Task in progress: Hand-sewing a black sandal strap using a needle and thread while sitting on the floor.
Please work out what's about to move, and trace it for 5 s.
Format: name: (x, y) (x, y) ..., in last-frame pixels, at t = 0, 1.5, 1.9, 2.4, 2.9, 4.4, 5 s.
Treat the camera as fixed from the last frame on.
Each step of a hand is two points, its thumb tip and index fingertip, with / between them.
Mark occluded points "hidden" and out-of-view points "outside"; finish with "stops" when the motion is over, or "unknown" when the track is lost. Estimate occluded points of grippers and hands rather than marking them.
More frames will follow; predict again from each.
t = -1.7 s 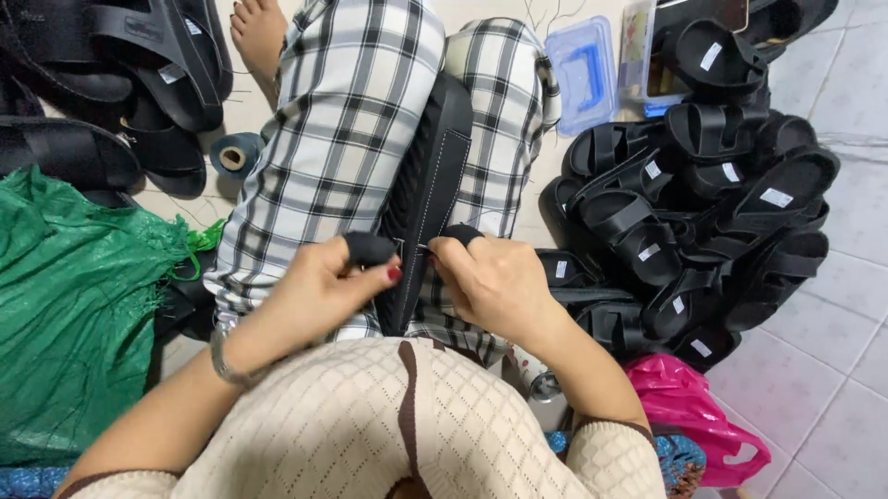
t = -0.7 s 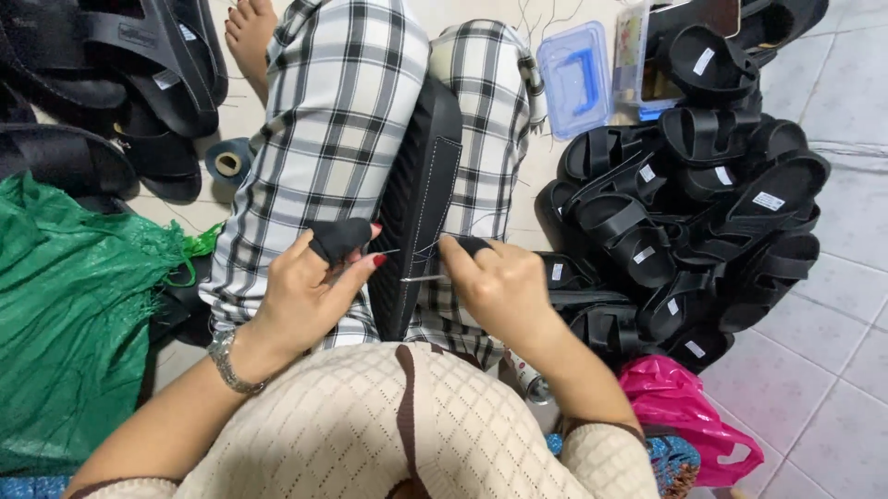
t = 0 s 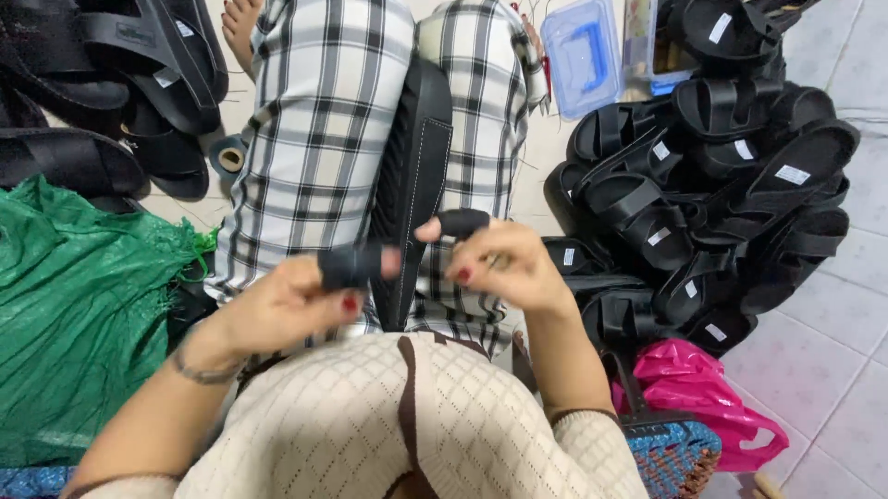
wooden-handled sewing awl: (495, 259) hidden (426, 235) (458, 260) (493, 287) (533, 197) (442, 224)
thin sewing thread: (420, 243) (378, 237) (374, 251) (398, 234) (398, 232) (419, 235) (388, 225)
left hand: (382, 300)/(373, 308) (397, 290)/(409, 152) (360, 283)/(356, 264) (370, 251)/(368, 222) (350, 235)/(352, 217) (301, 264)/(275, 282) (412, 278)/(381, 174)
right hand: (450, 268)/(446, 279) (461, 261)/(418, 224) (442, 242)/(445, 252) (499, 284)/(464, 248) (466, 294)/(465, 298) (494, 192)/(492, 164) (465, 242)/(441, 208)

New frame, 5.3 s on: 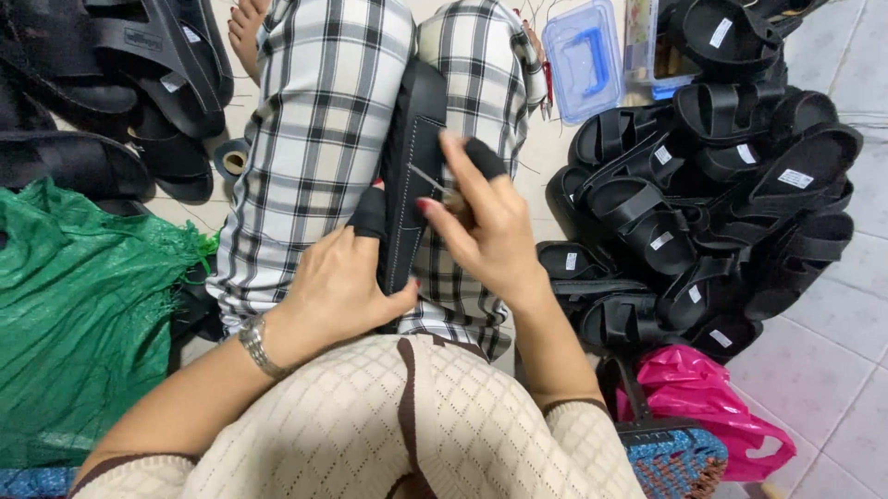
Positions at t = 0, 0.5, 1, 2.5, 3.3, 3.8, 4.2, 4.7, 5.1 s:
wooden-handled sewing awl: (450, 194) (427, 198) (465, 239) (513, 227) (520, 217) (522, 215) (532, 250) (454, 248) (541, 247)
thin sewing thread: (397, 225) (407, 228) (416, 230) (429, 240) (434, 235) (433, 234) (435, 238) (438, 232) (425, 242)
left hand: (427, 284)/(386, 227) (400, 280)/(372, 240) (388, 305)/(376, 209) (401, 312)/(379, 228) (397, 313)/(378, 219) (398, 312)/(378, 216) (404, 310)/(382, 211) (401, 306)/(379, 199) (398, 306)/(379, 201)
right hand: (427, 205)/(443, 142) (393, 204)/(418, 129) (439, 253)/(443, 204) (482, 233)/(482, 245) (485, 215)/(490, 230) (489, 213)/(492, 227) (486, 249)/(492, 263) (469, 255)/(463, 248) (459, 263)/(448, 262)

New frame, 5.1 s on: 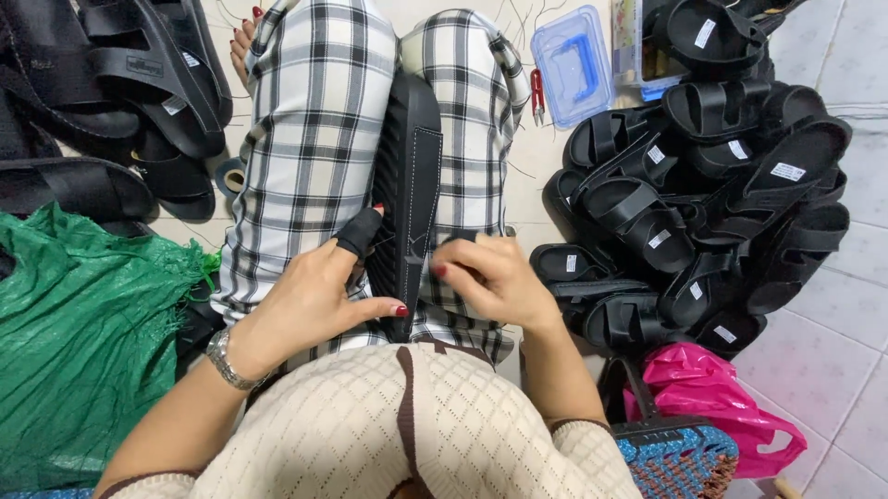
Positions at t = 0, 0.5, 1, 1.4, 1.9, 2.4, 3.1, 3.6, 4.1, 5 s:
wooden-handled sewing awl: (533, 247) (659, 239) (454, 242) (456, 241) (433, 243) (426, 251) (416, 243) (489, 278) (450, 271) (483, 225)
thin sewing thread: (419, 248) (418, 244) (376, 239) (375, 238) (386, 239) (384, 238) (382, 244) (405, 245) (422, 243) (410, 248)
left hand: (396, 312)/(373, 210) (307, 233)/(291, 232) (370, 284)/(354, 166) (389, 292)/(389, 166) (403, 294)/(406, 170) (404, 299)/(398, 172) (389, 272)/(379, 244) (389, 293)/(357, 220) (379, 262)/(372, 227) (379, 277)/(370, 245)
right hand: (453, 266)/(442, 266) (691, 233)/(683, 209) (457, 260)/(421, 234) (466, 263)/(421, 230) (462, 262)/(424, 225) (438, 258)/(417, 232) (430, 255)/(428, 245) (455, 282)/(457, 245) (468, 259)/(447, 238) (456, 220)/(450, 231)

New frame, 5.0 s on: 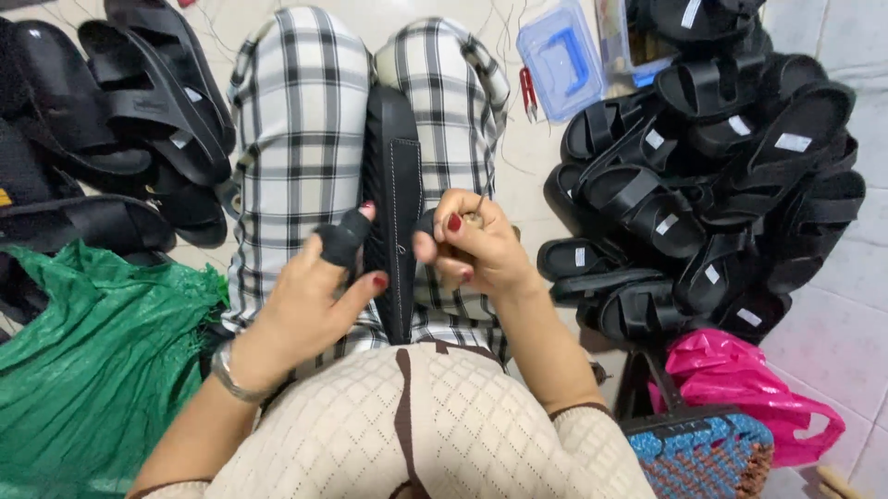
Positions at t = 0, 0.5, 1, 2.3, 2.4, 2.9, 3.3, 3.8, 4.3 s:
wooden-handled sewing awl: (470, 220) (461, 207) (427, 238) (416, 235) (415, 234) (450, 242) (480, 248) (443, 244) (458, 240)
thin sewing thread: (401, 249) (408, 238) (366, 246) (372, 248) (373, 250) (406, 244) (413, 241) (412, 234) (408, 234)
left hand: (374, 280)/(363, 250) (379, 299)/(343, 323) (242, 224)/(187, 162) (368, 271)/(350, 245) (353, 279)/(349, 264) (391, 274)/(374, 233) (405, 294)/(378, 215) (350, 250)/(336, 235) (354, 274)/(328, 263)
right hand: (443, 218)/(439, 229) (432, 191)/(430, 205) (455, 256)/(423, 226) (423, 237)/(427, 227) (426, 237)/(426, 229) (486, 267)/(442, 241) (447, 275)/(448, 272) (472, 226)/(448, 214) (436, 249)/(434, 208)

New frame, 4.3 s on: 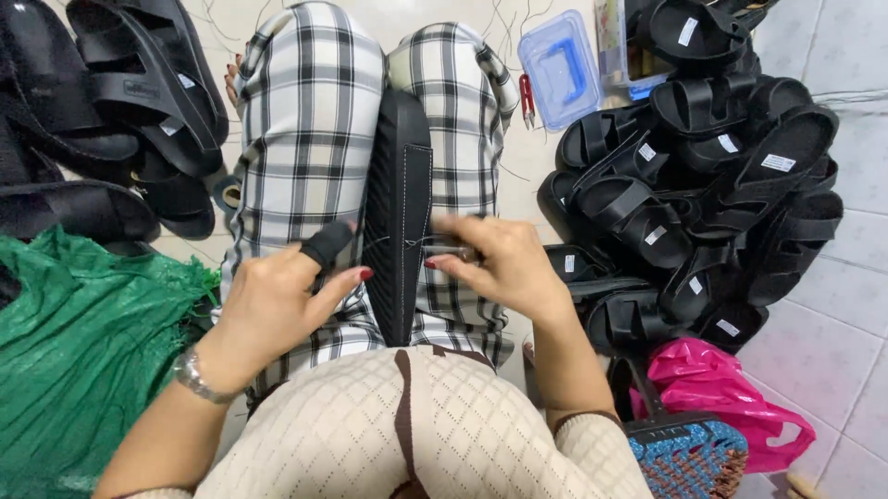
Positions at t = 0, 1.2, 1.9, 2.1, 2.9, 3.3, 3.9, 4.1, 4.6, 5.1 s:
wooden-handled sewing awl: (462, 251) (444, 237) (439, 238) (439, 237) (438, 237) (447, 238) (426, 237) (424, 236) (419, 234) (474, 250)
thin sewing thread: (412, 243) (368, 242) (371, 243) (366, 240) (375, 247) (377, 245) (367, 240) (368, 241) (376, 238) (415, 237)
left hand: (356, 280)/(329, 268) (348, 277)/(315, 157) (398, 295)/(394, 165) (398, 295)/(390, 160) (404, 300)/(387, 151) (405, 300)/(387, 152) (396, 299)/(393, 155) (400, 300)/(384, 156) (366, 261)/(371, 239) (389, 285)/(354, 223)
right hand: (440, 258)/(440, 218) (456, 252)/(424, 227) (456, 259)/(415, 227) (441, 245)/(411, 222) (464, 252)/(429, 229) (462, 256)/(426, 228) (454, 247)/(414, 225) (441, 241)/(407, 223) (433, 243)/(430, 234) (506, 274)/(471, 240)

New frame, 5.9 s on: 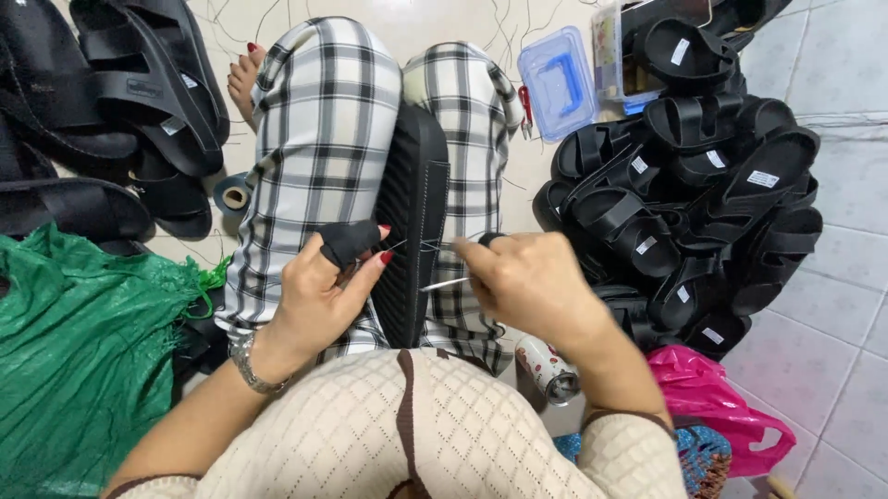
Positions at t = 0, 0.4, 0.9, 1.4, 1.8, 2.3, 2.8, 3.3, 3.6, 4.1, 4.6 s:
wooden-handled sewing awl: (458, 281) (670, 243) (503, 234) (531, 184) (460, 250) (456, 241) (467, 239) (444, 234) (429, 230) (444, 242) (476, 250)
thin sewing thread: (427, 244) (414, 239) (421, 246) (412, 245) (412, 248) (380, 244) (387, 241) (387, 243) (396, 230) (421, 243) (422, 236)
left hand: (378, 253)/(382, 233) (197, 233)/(167, 185) (379, 269)/(375, 218) (325, 315)/(312, 342) (354, 319)/(320, 345) (265, 225)/(216, 148) (406, 292)/(413, 162) (409, 292)/(403, 164) (373, 284)/(380, 274) (419, 274)/(390, 239) (414, 278)/(394, 203)
right hand: (476, 269)/(471, 259) (651, 223)/(663, 189) (461, 242)/(456, 253) (492, 170)/(498, 145) (419, 252)/(440, 252) (465, 252)/(433, 230) (476, 263)/(433, 225) (448, 239)/(431, 221) (440, 236)/(439, 225) (499, 277)/(461, 245) (446, 249)/(443, 246)

